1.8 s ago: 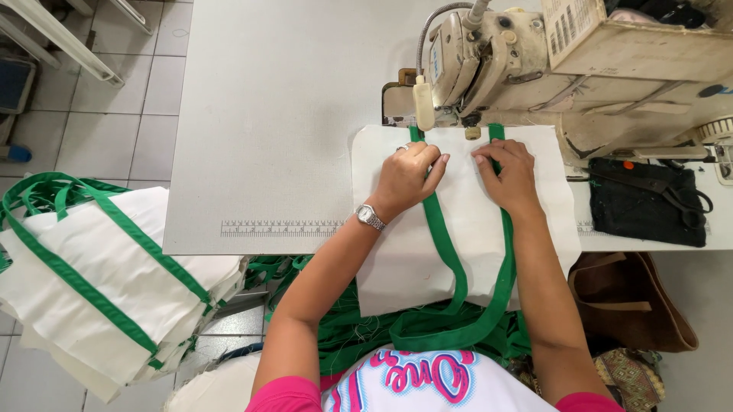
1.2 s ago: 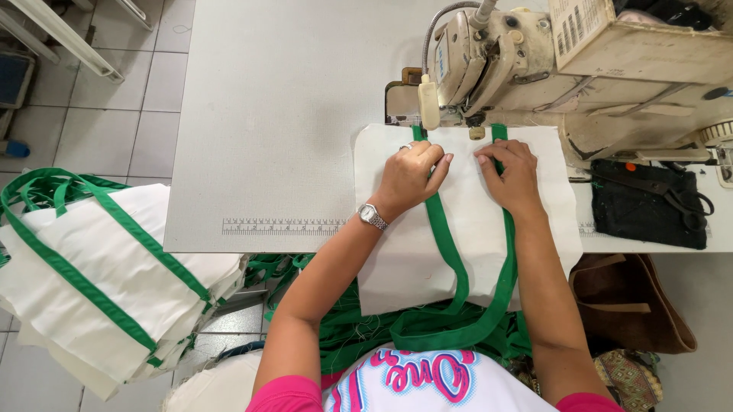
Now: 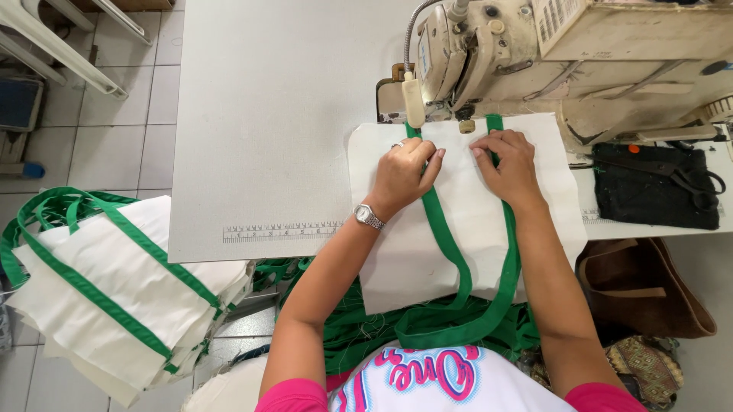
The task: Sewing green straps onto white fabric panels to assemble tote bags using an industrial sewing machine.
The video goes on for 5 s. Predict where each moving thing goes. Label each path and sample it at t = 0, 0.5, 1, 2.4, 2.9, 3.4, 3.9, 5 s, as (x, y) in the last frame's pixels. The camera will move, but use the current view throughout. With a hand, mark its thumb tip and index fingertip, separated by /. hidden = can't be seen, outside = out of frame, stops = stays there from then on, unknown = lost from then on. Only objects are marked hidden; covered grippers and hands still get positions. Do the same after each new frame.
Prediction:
green strap: (446, 239) (446, 239) (446, 239) (446, 239) (440, 250) (437, 254) (434, 250) (432, 248)
left hand: (441, 152)/(430, 162) (440, 150)/(430, 161) (439, 150)/(429, 161) (383, 207)/(382, 216) (409, 229)/(416, 219) (420, 234)/(421, 224) (434, 208)/(435, 186) (429, 203)/(434, 183)
right hand: (477, 149)/(474, 150) (476, 149)/(473, 150) (476, 150)/(473, 150) (466, 217)/(469, 191) (445, 244)/(436, 237) (443, 251)/(440, 249) (442, 249)/(438, 248) (437, 247)/(434, 245)

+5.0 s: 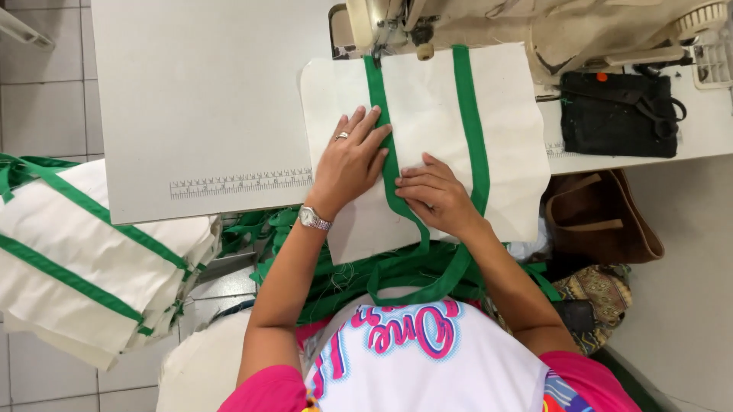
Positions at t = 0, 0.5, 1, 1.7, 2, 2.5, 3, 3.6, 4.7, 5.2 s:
white fabric panel: (424, 149) (424, 149) (424, 149) (424, 149) (424, 149) (424, 149) (424, 149) (424, 149) (415, 103) (415, 68)
green strap: (394, 197) (395, 197) (394, 194) (395, 197) (395, 198) (395, 201) (394, 201) (393, 198) (384, 160) (386, 125)
left hand: (389, 149)/(393, 127) (388, 151)/(386, 127) (389, 150)/(386, 127) (385, 150)/(388, 134) outside outside outside (390, 158)/(383, 136) (381, 123)/(371, 94) (371, 73)/(363, 49)
right hand: (397, 195)/(394, 194) (398, 193)/(395, 193) (399, 194)/(396, 192) (400, 196)/(397, 193) (402, 195)/(398, 193) (400, 196)/(396, 193) (398, 196)/(396, 194) (403, 195)/(397, 192) (393, 161)/(386, 154) (391, 113)/(385, 105)

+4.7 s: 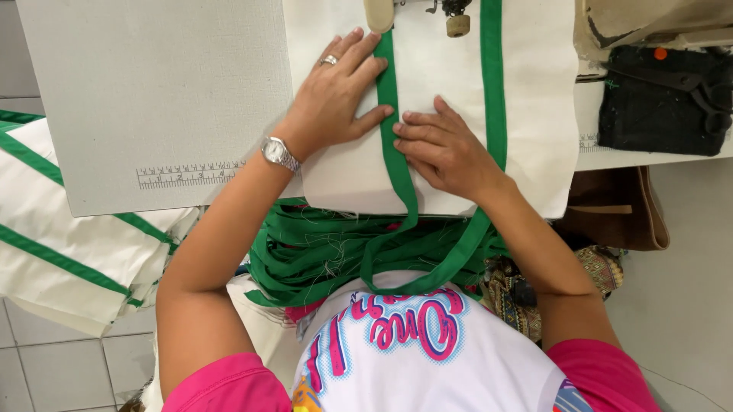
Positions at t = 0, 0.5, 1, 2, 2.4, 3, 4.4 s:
white fabric panel: (435, 89) (440, 42) (433, 130) stops
green strap: (393, 154) (397, 110) (395, 134) stops
left hand: (391, 108)/(381, 70) (382, 39)/(373, 5) (356, 64)/(378, 54) (375, 205)/(380, 198) (360, 200)/(366, 194) (362, 195)/(369, 178) (355, 187)/(370, 183)
right hand: (402, 153)/(395, 146) (403, 93)/(397, 84) (433, 98)/(419, 71) (635, 58)/(654, 48) unknown

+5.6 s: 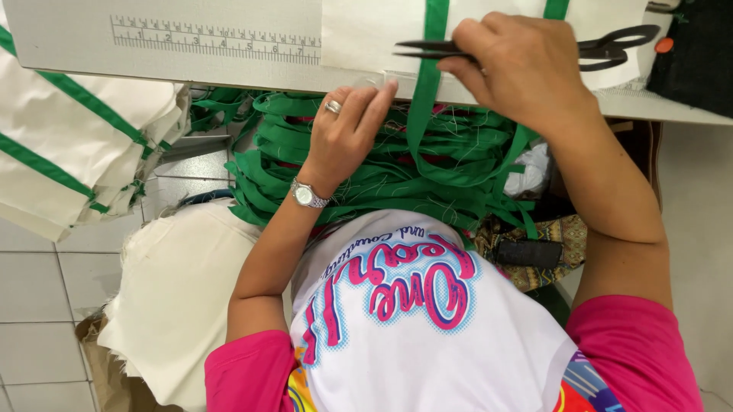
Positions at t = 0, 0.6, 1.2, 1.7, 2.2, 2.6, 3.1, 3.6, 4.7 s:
large black scissors: (527, 50) (626, 116) (649, 154) (649, 159) (639, 143) (630, 138) (669, 161) (708, 147) outside
left hand: (377, 93)/(394, 81) (399, 97)/(401, 74) (440, 107)/(446, 90) (525, 114)/(559, 120) (498, 99)/(521, 104) (496, 99)/(519, 105) (418, 99)/(433, 69) (375, 111)/(377, 107) (59, 155)/(50, 146)
right hand: (439, 60)/(473, 49) (541, 108)/(578, 95) (559, 130)/(592, 122) (566, 133)/(595, 129) (558, 116)/(578, 124) (558, 109)/(568, 114) (622, 126)/(610, 125) (670, 97)/(669, 101) (694, 13)/outside

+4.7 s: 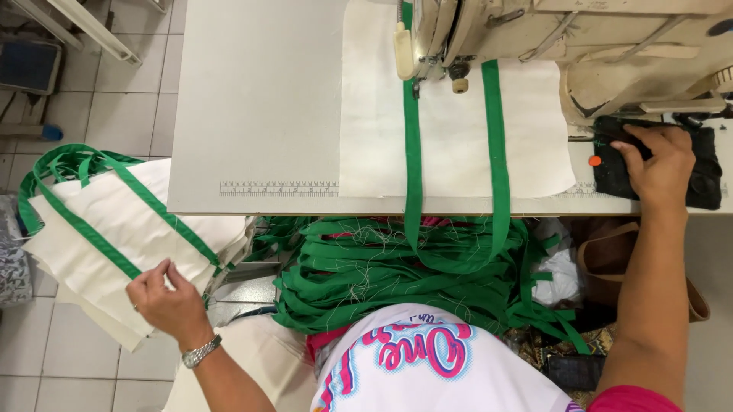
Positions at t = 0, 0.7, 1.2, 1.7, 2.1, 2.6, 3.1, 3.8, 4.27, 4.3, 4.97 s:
small orange chalk: (594, 160) (592, 162) (543, 163) (486, 164) (462, 176) (459, 178) hidden hidden (612, 148) (613, 147) (624, 149)
left hand: (170, 268)/(167, 261) (370, 193)/(381, 190) (413, 196)/(418, 191) (430, 217)/(431, 182) (407, 189)/(400, 182) (404, 198)/(414, 186) (419, 202)/(418, 190) (415, 201)/(419, 186) (393, 173)/(411, 163) (396, 173)/(412, 161) (400, 175)/(409, 163)
right hand: (613, 141)/(629, 126) (594, 162)/(599, 155) unknown

